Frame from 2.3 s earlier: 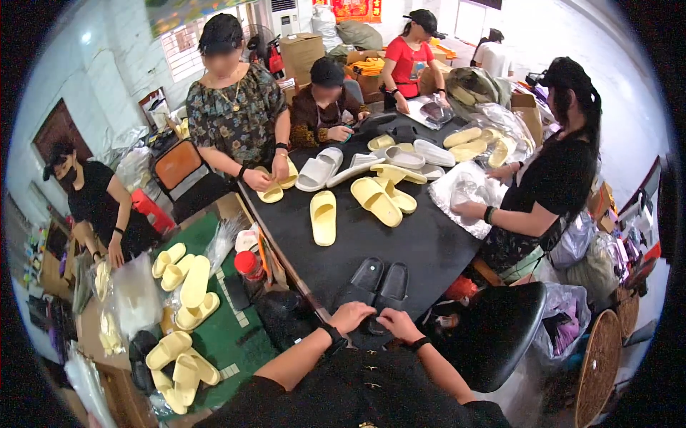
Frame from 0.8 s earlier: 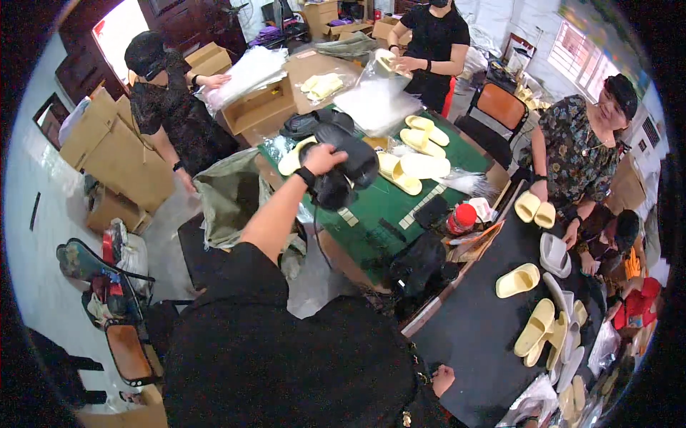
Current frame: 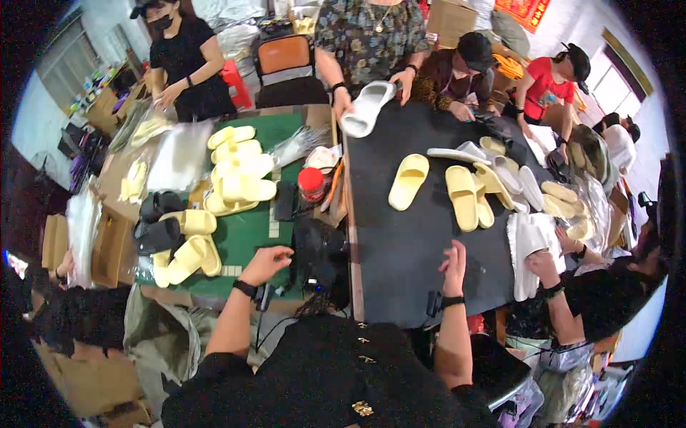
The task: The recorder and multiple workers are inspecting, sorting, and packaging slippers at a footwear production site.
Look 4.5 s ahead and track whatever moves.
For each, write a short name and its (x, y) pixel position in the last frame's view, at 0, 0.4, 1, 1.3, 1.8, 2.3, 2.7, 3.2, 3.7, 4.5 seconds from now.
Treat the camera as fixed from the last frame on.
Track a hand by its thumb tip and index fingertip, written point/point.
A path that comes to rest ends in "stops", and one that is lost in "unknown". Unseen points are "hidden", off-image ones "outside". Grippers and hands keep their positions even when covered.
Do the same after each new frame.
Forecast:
pair of yellow slippers: (408, 182) (402, 185) (406, 247) (421, 265) (440, 239) (430, 242) (418, 258) (424, 292) (413, 299) (404, 296)
left hand: (288, 261)/(290, 253) (267, 281)/(267, 272) (286, 270)/(287, 261) (310, 274)/(312, 265) (301, 288)/(302, 280) (299, 295)/(300, 287) (319, 294)/(322, 285) (362, 299)/(370, 291) (391, 284)/(405, 271) (376, 297)/(388, 271)
right hand: (455, 249)/(453, 242) (416, 206)/(416, 199) (415, 277)/(416, 277) (440, 268)/(439, 268) (439, 226)/(445, 219) (420, 228)/(422, 233) (421, 267)/(424, 269) (421, 299)/(424, 297) (419, 305)/(428, 296) (413, 299)/(414, 295)

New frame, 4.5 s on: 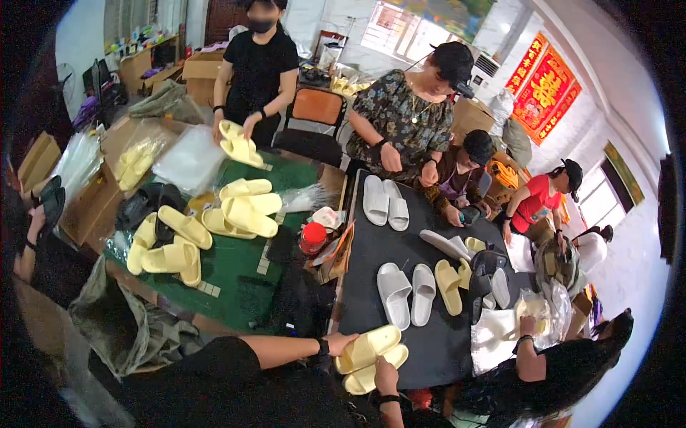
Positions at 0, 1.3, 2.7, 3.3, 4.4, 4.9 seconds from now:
pair of yellow slippers: (372, 358) (386, 347) (382, 344) (383, 341) (381, 344) (380, 346)
left hand: (344, 354)/(361, 334) (356, 341)/(363, 337) (369, 354)/(365, 359) (366, 345)/(362, 354) (361, 362)/(359, 361) (358, 357)/(355, 358)
right hand: (378, 363)/(379, 360) (432, 382)/(433, 380) (385, 353)/(387, 351) (361, 367)/(366, 362) (378, 367)/(378, 369) (357, 367)/(358, 365)

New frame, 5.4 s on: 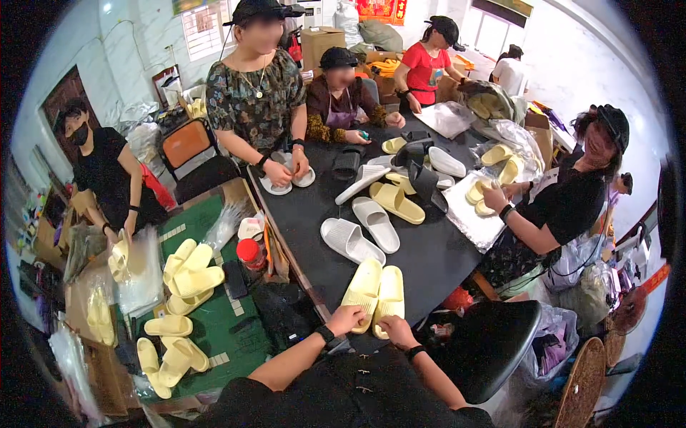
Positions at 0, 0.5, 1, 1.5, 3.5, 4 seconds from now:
left hand: (364, 313)/(361, 317) (367, 319)/(366, 322) (369, 320)/(368, 322) (364, 317)/(361, 317) (351, 317)/(351, 318) (349, 318)/(349, 318)
right hand: (380, 324)/(381, 322) (379, 320)/(378, 320) (373, 327)/(373, 326) (387, 326)/(388, 328) (361, 317)/(363, 316) (360, 319)/(363, 318)

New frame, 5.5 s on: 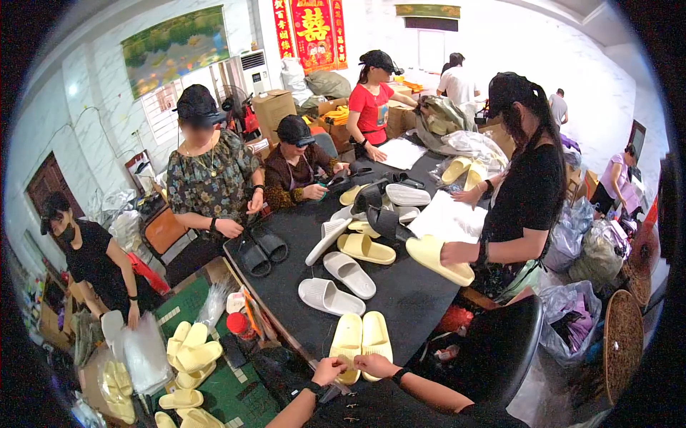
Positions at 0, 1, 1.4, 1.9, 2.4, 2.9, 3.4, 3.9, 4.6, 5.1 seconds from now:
pair of yellow slippers: (360, 342) (361, 343) (362, 344) (362, 343) (358, 339) (223, 354) (148, 412) (158, 421) stops
pair of light grey slippers: (339, 286) (339, 286) (339, 286) (339, 286) (339, 286) (339, 286) (339, 286) (339, 286) (342, 312) (377, 328)
left hand: (346, 366)/(345, 367) (348, 367)/(347, 366) (349, 367)/(347, 366) (342, 365)/(342, 365) (336, 338)/(338, 339) (144, 336)/(148, 334) (141, 414)/(142, 412) (239, 413)/(254, 418) (249, 387)/(256, 391) (326, 371)/(327, 372)
right hand: (356, 367)/(357, 363) (356, 367)/(359, 365) (357, 367)/(359, 365) (356, 366)/(357, 364) (391, 341)/(391, 333) (405, 337)/(402, 336) (379, 332)/(377, 329) (357, 316)/(355, 310) (336, 314)/(341, 299) (406, 333)/(396, 326)

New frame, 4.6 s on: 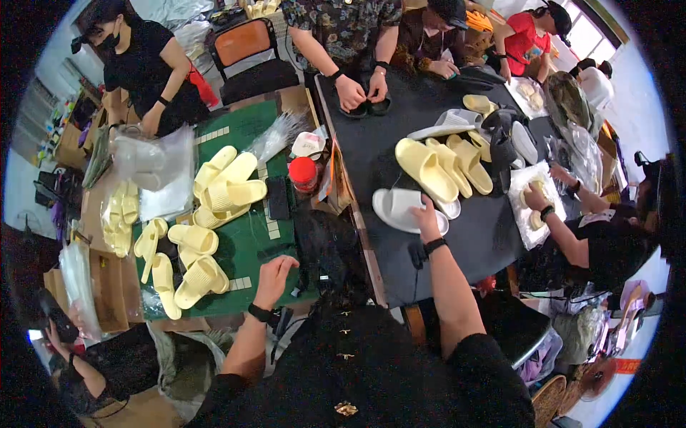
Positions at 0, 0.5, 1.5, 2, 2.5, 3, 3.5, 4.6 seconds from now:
pair of light grey slippers: (413, 211) (434, 247) (426, 248) stops
left hand: (289, 260)/(294, 266) (381, 273)/(378, 273) (396, 278)/(391, 281) (406, 276)/(405, 270) (402, 272)/(402, 267) stops
right hand: (411, 211)/(420, 197) (457, 269)/(453, 256) (401, 281)/(401, 281) (408, 274)/(406, 274) stops

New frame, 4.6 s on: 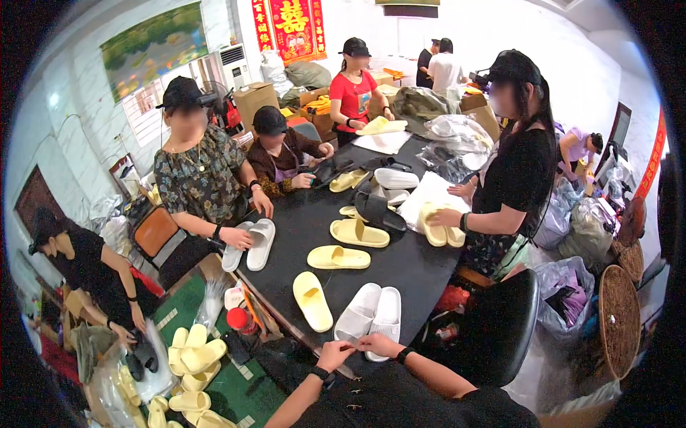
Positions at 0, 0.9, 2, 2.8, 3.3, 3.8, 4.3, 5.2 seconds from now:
pair of light grey slippers: (371, 317) (370, 319) (240, 352) (185, 399) stops
pair of yellow slippers: (442, 225) (442, 225) (442, 225) (337, 255) (369, 299) (374, 303) (376, 300) (367, 314)
left hand: (354, 349)/(352, 345) (353, 349)/(351, 345) (168, 326)/(168, 325) (249, 425)/(261, 427) (247, 372)/(262, 373) (321, 344)/(328, 351) (333, 350)/(336, 362) (356, 353)/(352, 354)
right hand: (359, 348)/(359, 346) (357, 348)/(358, 346) (402, 308)/(400, 305) (336, 266)/(337, 258) (395, 290)/(395, 299) (404, 308)/(405, 304) (367, 337)/(366, 325) (367, 354)/(363, 350)

